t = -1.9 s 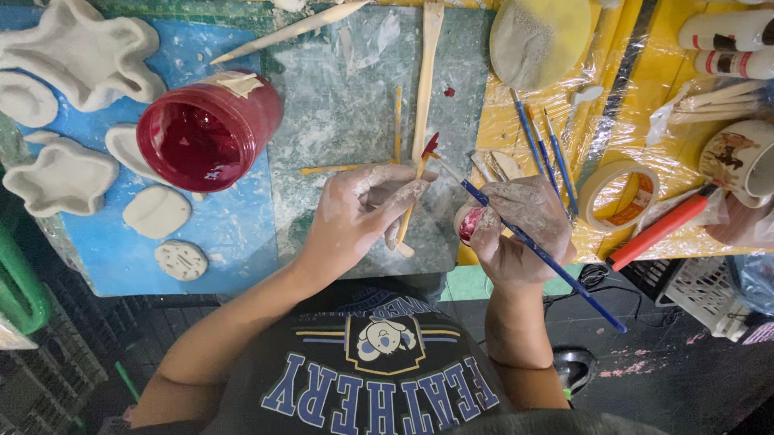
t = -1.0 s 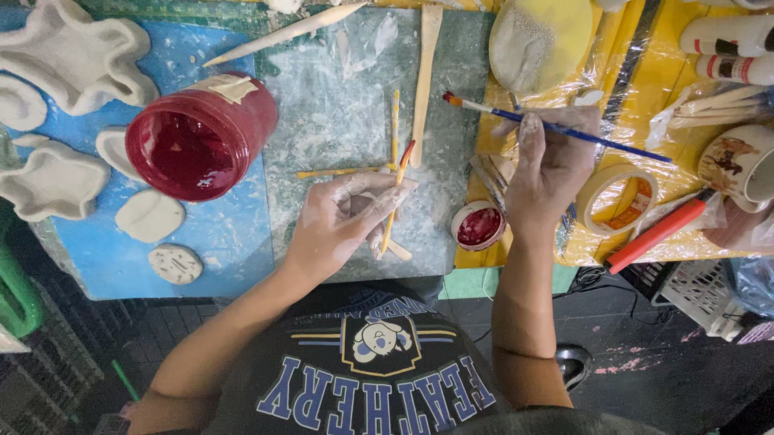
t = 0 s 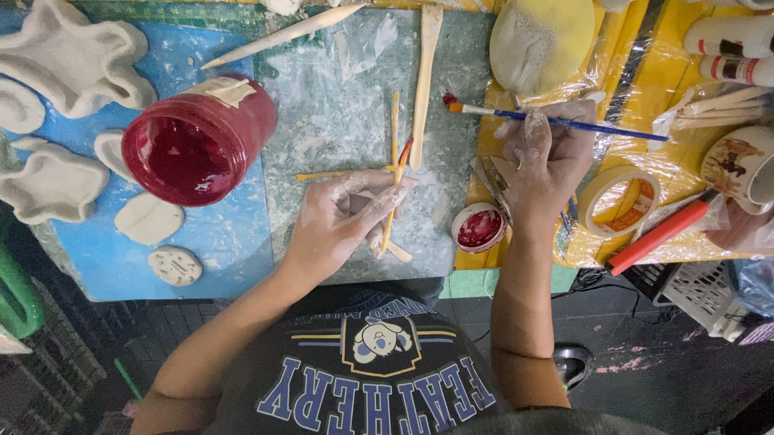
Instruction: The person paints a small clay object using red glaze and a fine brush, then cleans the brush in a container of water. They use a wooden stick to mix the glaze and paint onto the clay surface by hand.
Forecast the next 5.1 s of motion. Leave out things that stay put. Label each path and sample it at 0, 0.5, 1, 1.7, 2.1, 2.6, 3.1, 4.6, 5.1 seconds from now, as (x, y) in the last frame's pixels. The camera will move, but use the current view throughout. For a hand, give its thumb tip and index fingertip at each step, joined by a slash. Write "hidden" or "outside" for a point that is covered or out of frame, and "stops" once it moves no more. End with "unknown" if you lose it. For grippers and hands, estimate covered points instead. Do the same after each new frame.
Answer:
blue-handled flat paintbrush: (556, 122) (553, 117) (562, 182) (483, 282) (498, 277) (522, 281) (489, 281) (556, 226) (534, 225)
red-tipped wooden modeling stick: (394, 197) (395, 198) (397, 196) (407, 193) (401, 192) (403, 196) (404, 194) (269, 215) (188, 240)
left hand: (396, 199)/(409, 186) (398, 200)/(411, 185) (399, 203)/(402, 184) (415, 207)/(402, 192) (408, 203)/(401, 180) (413, 208)/(405, 189) (412, 207)/(398, 189) (274, 218)/(272, 214) (265, 203)/(201, 205)
right hand: (537, 112)/(542, 116) (533, 109)/(540, 112) (542, 160)/(551, 160) (439, 268)/(477, 249) (448, 271)/(483, 240) (490, 258)/(507, 236) (437, 267)/(481, 243) (547, 193)/(529, 178) (462, 235)/(512, 235)

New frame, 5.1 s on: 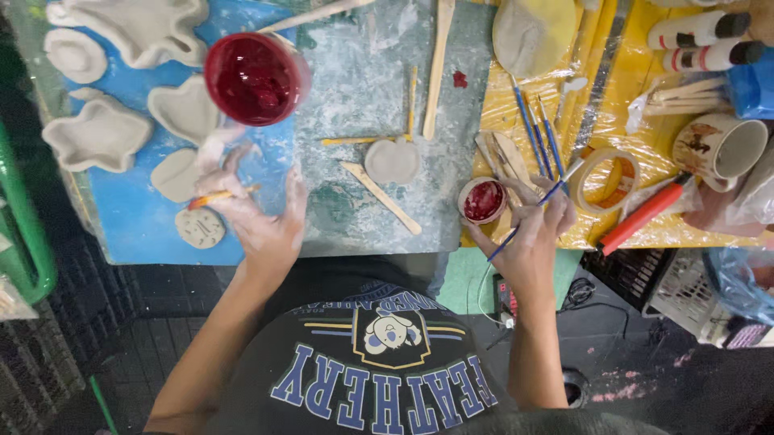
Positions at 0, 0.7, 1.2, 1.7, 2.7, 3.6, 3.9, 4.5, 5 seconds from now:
blue-handled flat paintbrush: (535, 209) (395, 121) (205, 319) (92, 423) outside (197, 268) (329, 232) (457, 157) outside
red-tipped wooden modeling stick: (226, 196) (233, 163) (168, 254) (173, 301) (6, 416) outside outside (279, 113) (279, 111)
jar of red glaze: (256, 80) (273, 150) (178, 321) (178, 419) outside outside outside hidden hidden
white glaze jar lid: (483, 201) (307, 161) (196, 324) outside outside outside outside hidden hidden
left hand: (297, 173)/(244, 163) (305, 184)/(218, 120) (250, 319)/(133, 246) (197, 423)/(212, 317) outside outside outside (260, 125)/(258, 105) (114, 81)/(70, 43)
right hand: (468, 222)/(516, 217) (310, 212)/(362, 172) (263, 356)/(133, 324) outside outside (191, 260)/(194, 221) (339, 255)/(350, 226) (484, 168)/(479, 161) outside

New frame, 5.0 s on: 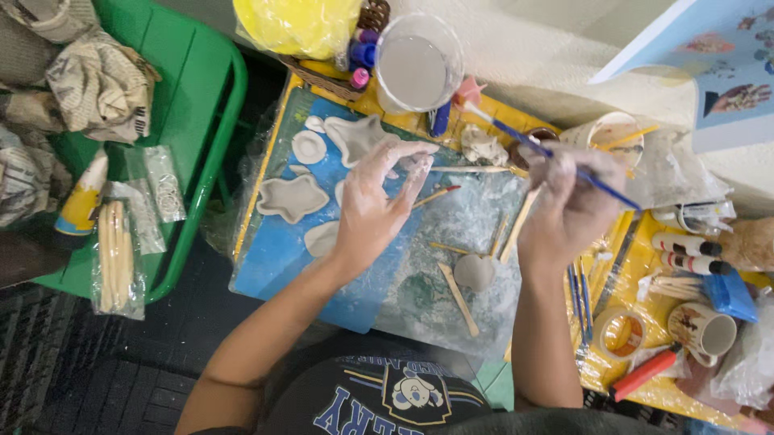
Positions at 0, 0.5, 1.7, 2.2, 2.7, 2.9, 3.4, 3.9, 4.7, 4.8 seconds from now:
blue-handled flat paintbrush: (550, 155) (479, 87) (606, 286) (601, 285) (598, 286) (599, 289) (601, 288) (609, 275) (582, 303) (579, 305)
left hand: (426, 168)/(424, 149) (420, 171)/(416, 134) (545, 228)/(549, 219) (535, 229)/(546, 218) (537, 230)/(545, 219) (536, 227)/(547, 216) (536, 224)/(540, 214) (532, 220)/(541, 211) (535, 224)/(540, 215) (534, 225)/(538, 217)
right hand: (565, 159)/(570, 167) (482, 88)/(491, 90) (602, 280)/(601, 276) (595, 280)/(594, 280) (595, 280)/(593, 279) (595, 282)/(594, 280) (601, 282)/(595, 282) (615, 275)/(605, 272) (591, 306)/(595, 304) (584, 305)/(587, 305)

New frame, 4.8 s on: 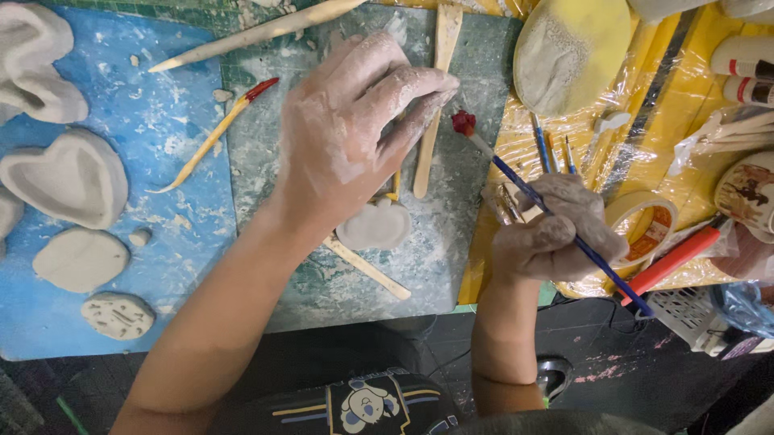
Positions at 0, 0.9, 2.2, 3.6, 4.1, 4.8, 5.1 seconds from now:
blue-handled flat paintbrush: (556, 220) (539, 225) (542, 230) (545, 239) (533, 232) (535, 239) (538, 242)
right hand: (562, 225)/(573, 211) (540, 243)/(561, 218) (543, 251)/(550, 218) (546, 254)/(561, 227) (530, 256)/(554, 225) (534, 252)/(556, 224) (537, 259)/(560, 232)

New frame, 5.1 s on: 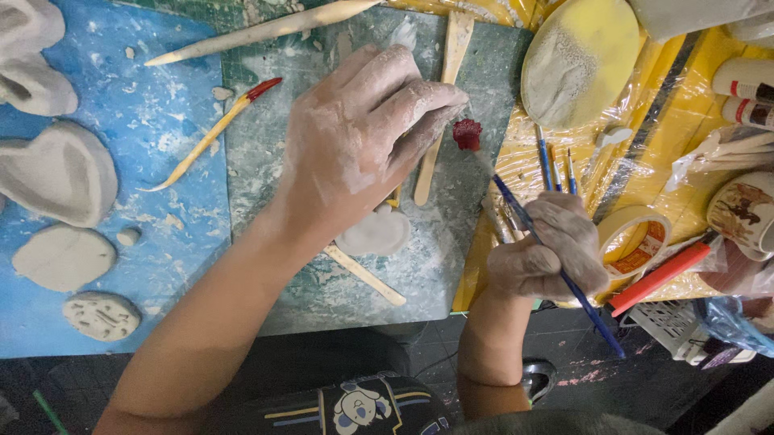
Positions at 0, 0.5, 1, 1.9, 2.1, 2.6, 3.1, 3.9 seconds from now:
blue-handled flat paintbrush: (545, 248) (539, 250) (542, 253) (545, 246) (550, 239) (568, 234) (566, 227) (561, 236)
right hand: (545, 265)/(566, 238) (531, 263)/(539, 229) (533, 267)/(556, 237) (548, 260)/(547, 228) (563, 261)/(561, 237) (588, 259)/(577, 231) (587, 248)/(583, 226) (585, 260)/(589, 239)

